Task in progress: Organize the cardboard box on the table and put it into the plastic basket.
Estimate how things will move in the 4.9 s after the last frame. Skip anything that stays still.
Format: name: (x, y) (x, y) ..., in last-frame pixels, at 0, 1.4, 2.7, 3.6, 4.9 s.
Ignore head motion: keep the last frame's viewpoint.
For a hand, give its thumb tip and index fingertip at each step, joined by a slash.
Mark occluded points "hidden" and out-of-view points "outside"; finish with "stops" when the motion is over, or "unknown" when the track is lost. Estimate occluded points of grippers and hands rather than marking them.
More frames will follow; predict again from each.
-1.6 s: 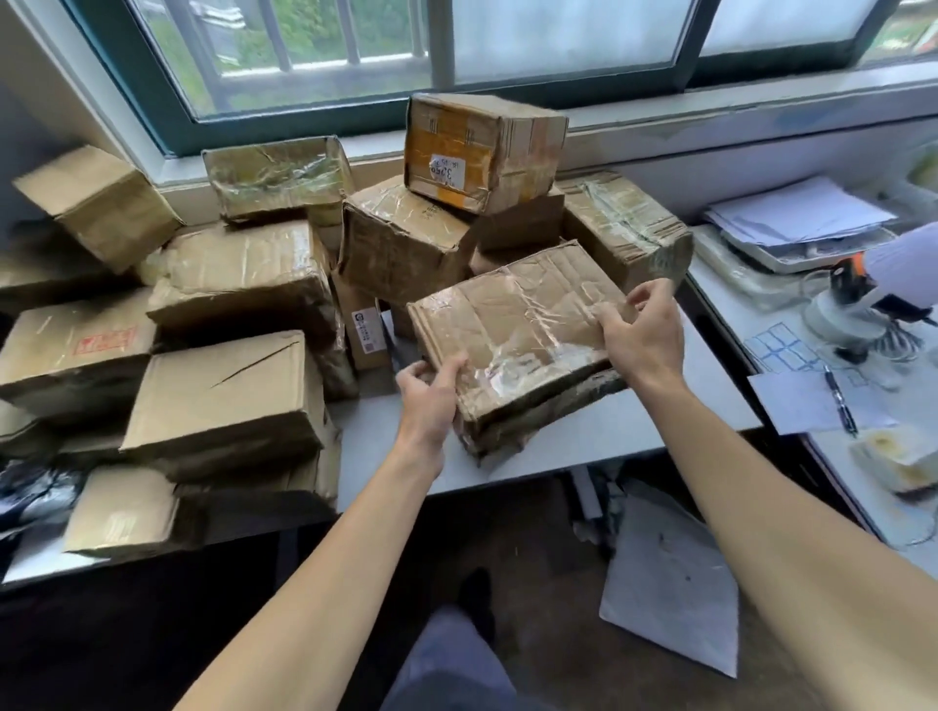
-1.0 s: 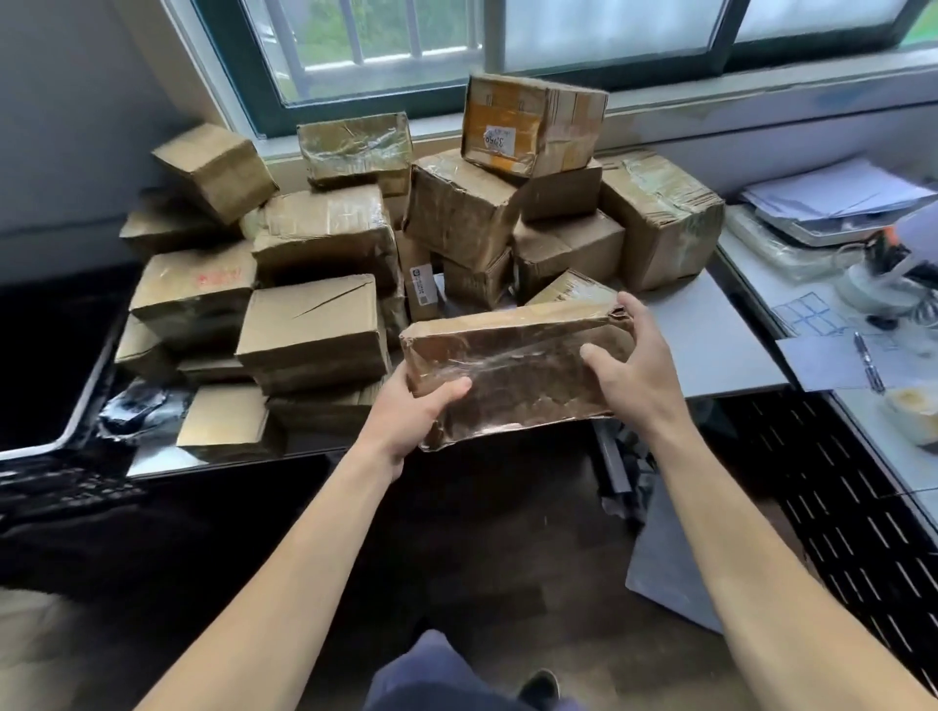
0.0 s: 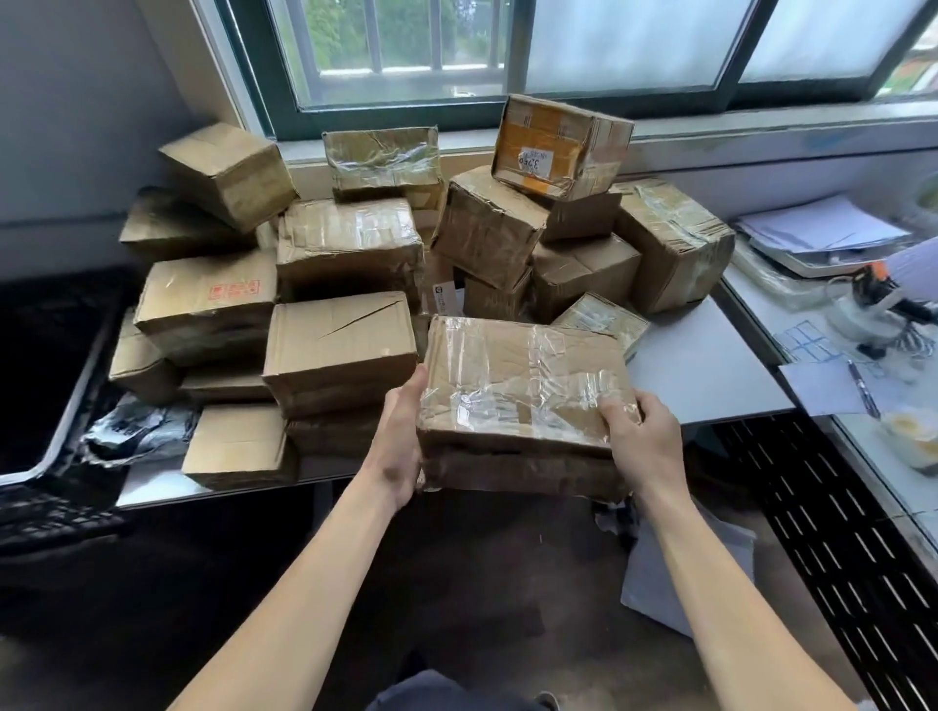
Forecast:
large taped cardboard box marked 69: (525, 403) (544, 411) (538, 415) (525, 428) (516, 419)
left hand: (425, 357)/(444, 379) (466, 394)/(478, 391) (409, 397)/(436, 400) (395, 398)/(430, 404) (424, 423)/(419, 391)
right hand: (606, 393)/(606, 394) (624, 411)/(631, 387) (671, 373)/(635, 387) (664, 391)/(618, 407) (634, 417)/(644, 399)

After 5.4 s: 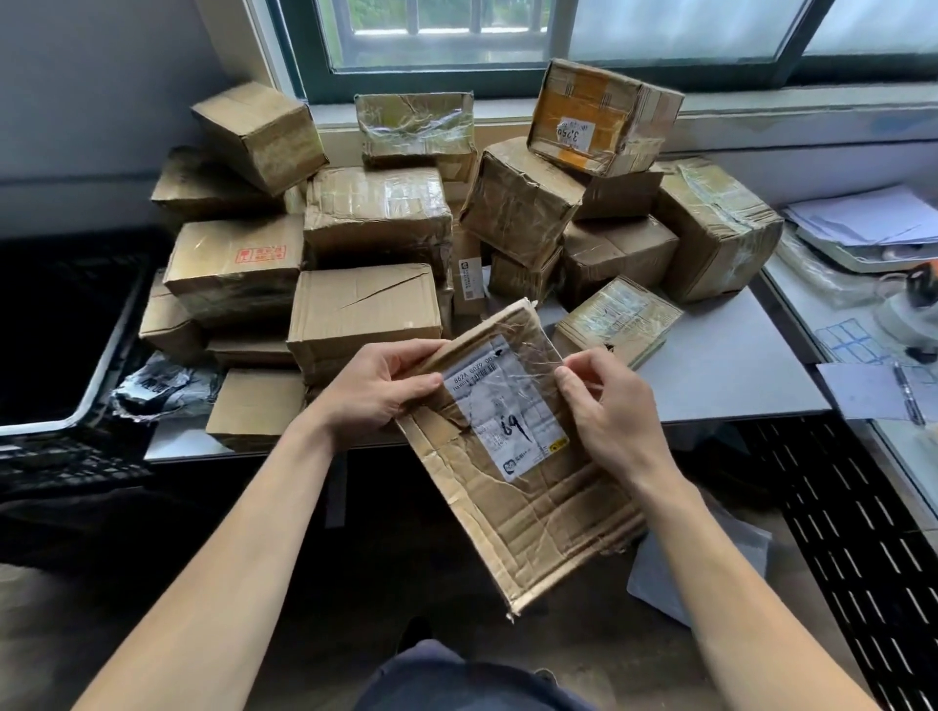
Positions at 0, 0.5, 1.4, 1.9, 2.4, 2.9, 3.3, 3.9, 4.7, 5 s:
large taped cardboard box marked 69: (516, 452) (506, 447) (451, 470) (375, 477) (287, 542) outside outside outside outside outside
left hand: (442, 380)/(457, 347) (445, 357)/(445, 317) (398, 415)/(408, 390) (340, 424)/(363, 402) (284, 463)/(321, 446) (91, 664)/(169, 595) outside outside outside outside
right hand: (560, 369)/(560, 373) (565, 361)/(565, 380) (541, 395)/(539, 400) (480, 414)/(480, 406) (419, 466)/(420, 456) (270, 673)/(277, 626) outside outside outside outside

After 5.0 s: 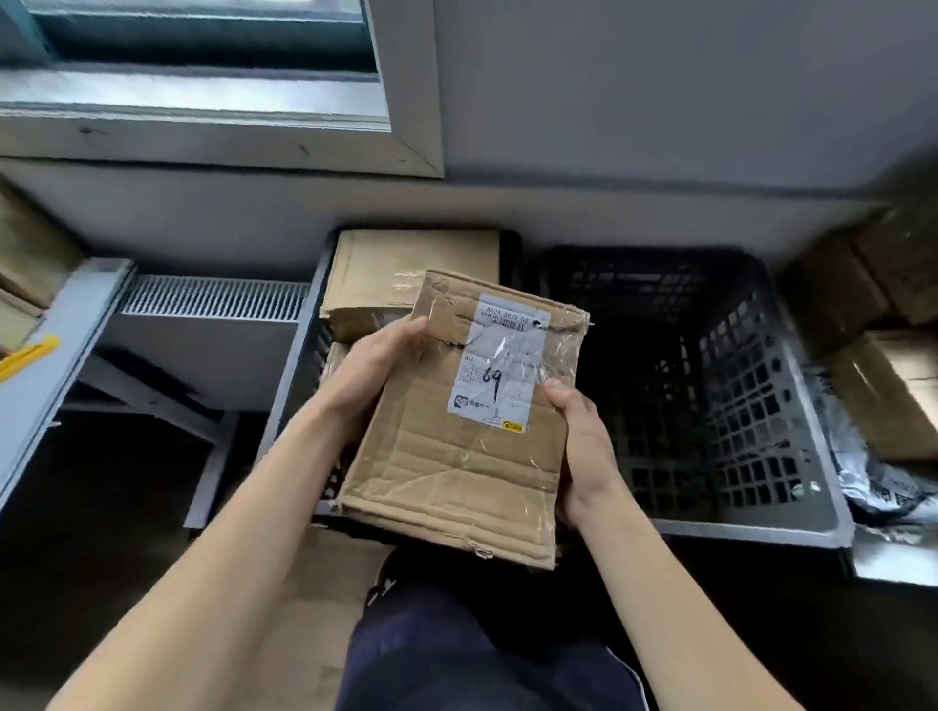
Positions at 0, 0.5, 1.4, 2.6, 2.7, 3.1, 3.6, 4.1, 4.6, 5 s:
large taped cardboard box marked 69: (467, 415) (366, 373) (366, 349) (350, 353) (349, 354) (339, 353) (393, 392) (368, 375) (384, 365) (403, 263)
left hand: (428, 321)/(449, 329) (336, 335)/(338, 321) (341, 319)/(345, 287) (328, 315)/(319, 306) (327, 316)/(300, 287) (404, 346)/(413, 306) (661, 441)/(658, 399) (449, 356)/(441, 326) (311, 351)/(306, 338) (295, 222)/(299, 232)
right hand: (543, 383)/(543, 385) (412, 400)/(484, 427) (392, 376)/(433, 414) (433, 401)/(469, 406) (433, 400)/(473, 406) (449, 397)/(490, 400) (710, 462)/(707, 449) (529, 406)/(537, 396) (442, 374)/(449, 378) (459, 259)/(470, 269)

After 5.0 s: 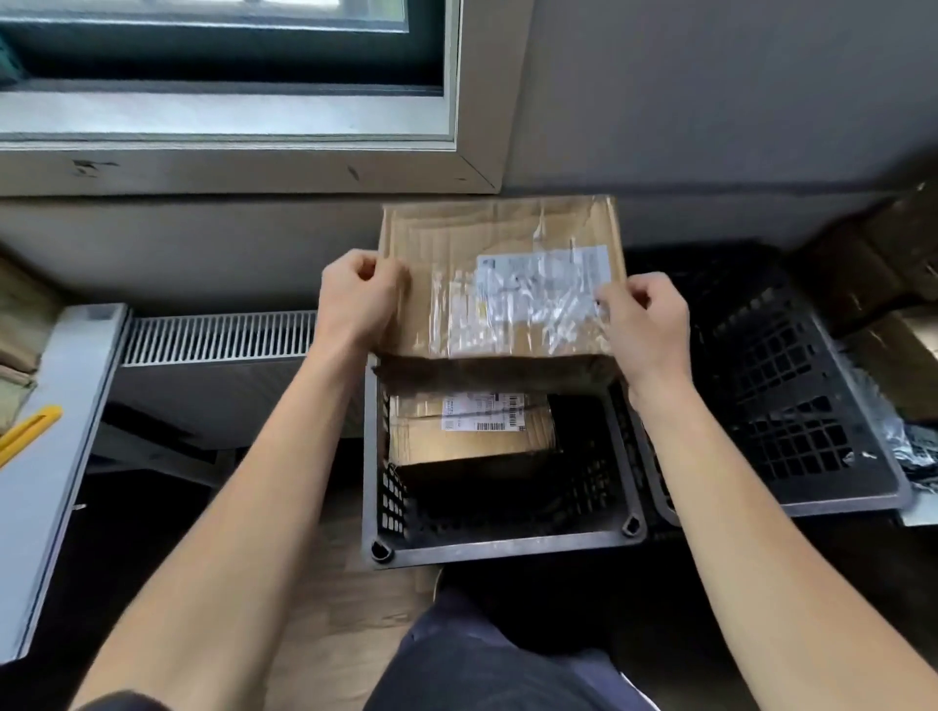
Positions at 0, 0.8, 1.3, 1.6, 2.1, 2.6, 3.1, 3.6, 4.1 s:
large taped cardboard box marked 69: (498, 290) (478, 244) (468, 250) (468, 250) (468, 250) (468, 250) hidden hidden hidden
left hand: (399, 261)/(403, 271) (407, 267)/(372, 257) (444, 392)/(447, 412) (544, 423)/(545, 432) outside outside outside outside outside
right hand: (600, 290)/(607, 298) (562, 285)/(595, 251) (530, 436)/(534, 415) (584, 424)/(583, 403) outside outside outside outside outside

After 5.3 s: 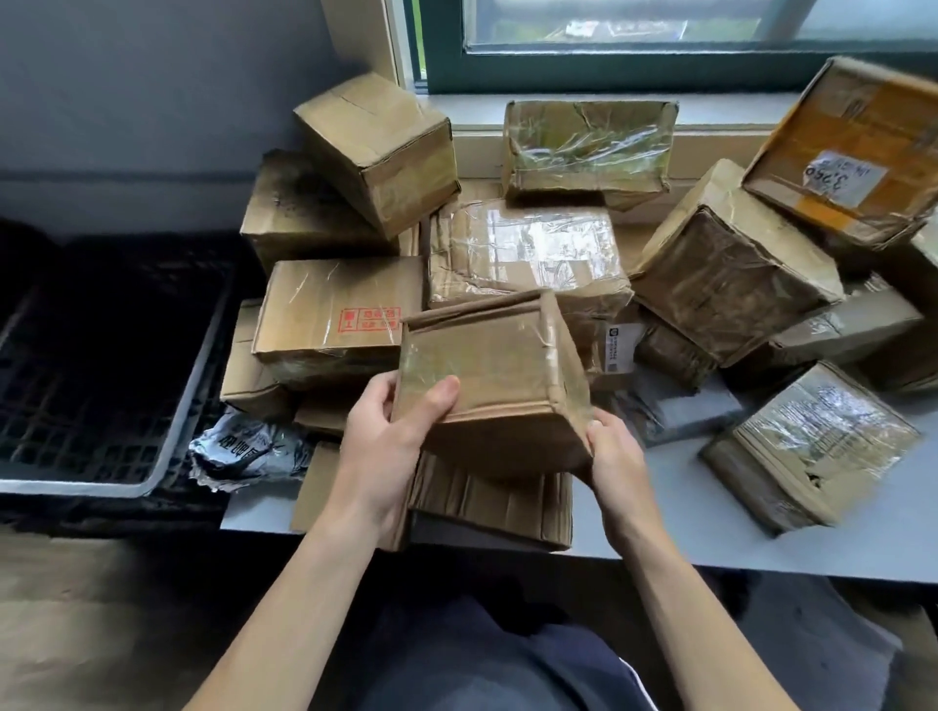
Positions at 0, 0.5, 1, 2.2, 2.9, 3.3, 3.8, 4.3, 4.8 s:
small cardboard box with a slit and white label: (494, 381) (535, 385) (506, 393) (507, 423) (515, 435) (517, 450) (511, 464) (524, 476) (519, 486)
left hand: (461, 381)/(439, 371) (455, 394)/(474, 396) (460, 411)/(409, 376) (392, 407)/(427, 401) (430, 413)/(410, 382) (439, 419)/(433, 406) (446, 477)/(443, 479) (480, 408)/(456, 383) (466, 424)/(472, 402)
right hand: (590, 420)/(578, 405) (607, 372)/(589, 367) (619, 427)/(594, 412) (601, 426)/(591, 401) (589, 456)/(592, 443) (596, 458)/(601, 408) (566, 402)/(583, 367) (557, 422)/(548, 381) (546, 415)/(546, 386)

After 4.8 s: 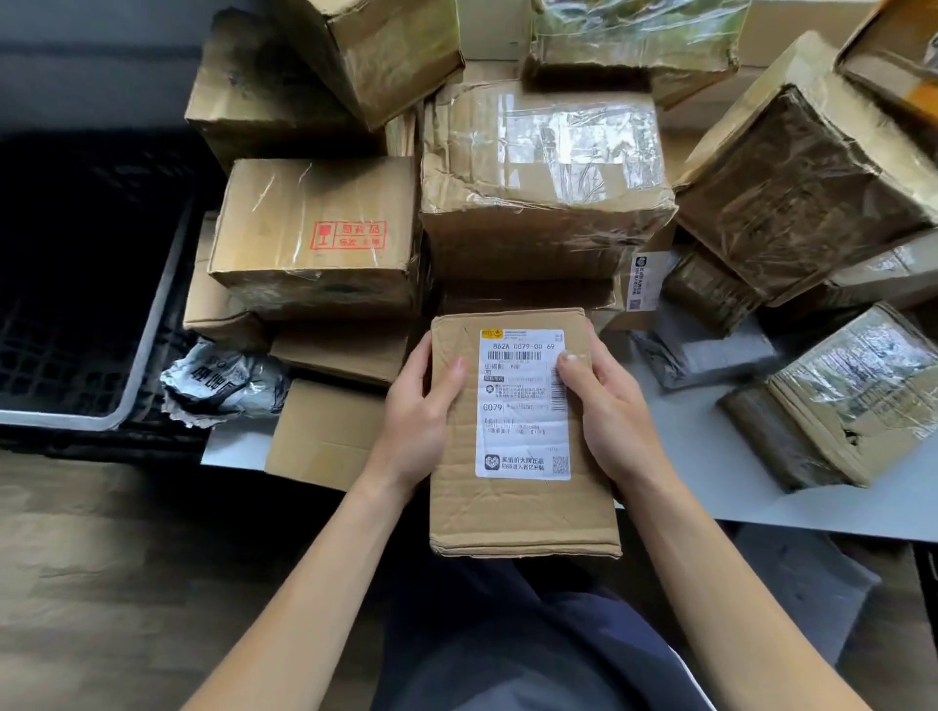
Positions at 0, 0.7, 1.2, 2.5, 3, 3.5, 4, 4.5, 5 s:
small cardboard box with a slit and white label: (522, 432) (521, 426) (522, 425) outside outside outside outside outside outside
left hand: (464, 362)/(471, 337) (458, 358)/(462, 334) (459, 360)/(466, 337) outside outside outside outside outside outside
right hand: (558, 355)/(559, 321) (565, 357)/(562, 322) (563, 359)/(559, 325) outside outside outside outside outside outside

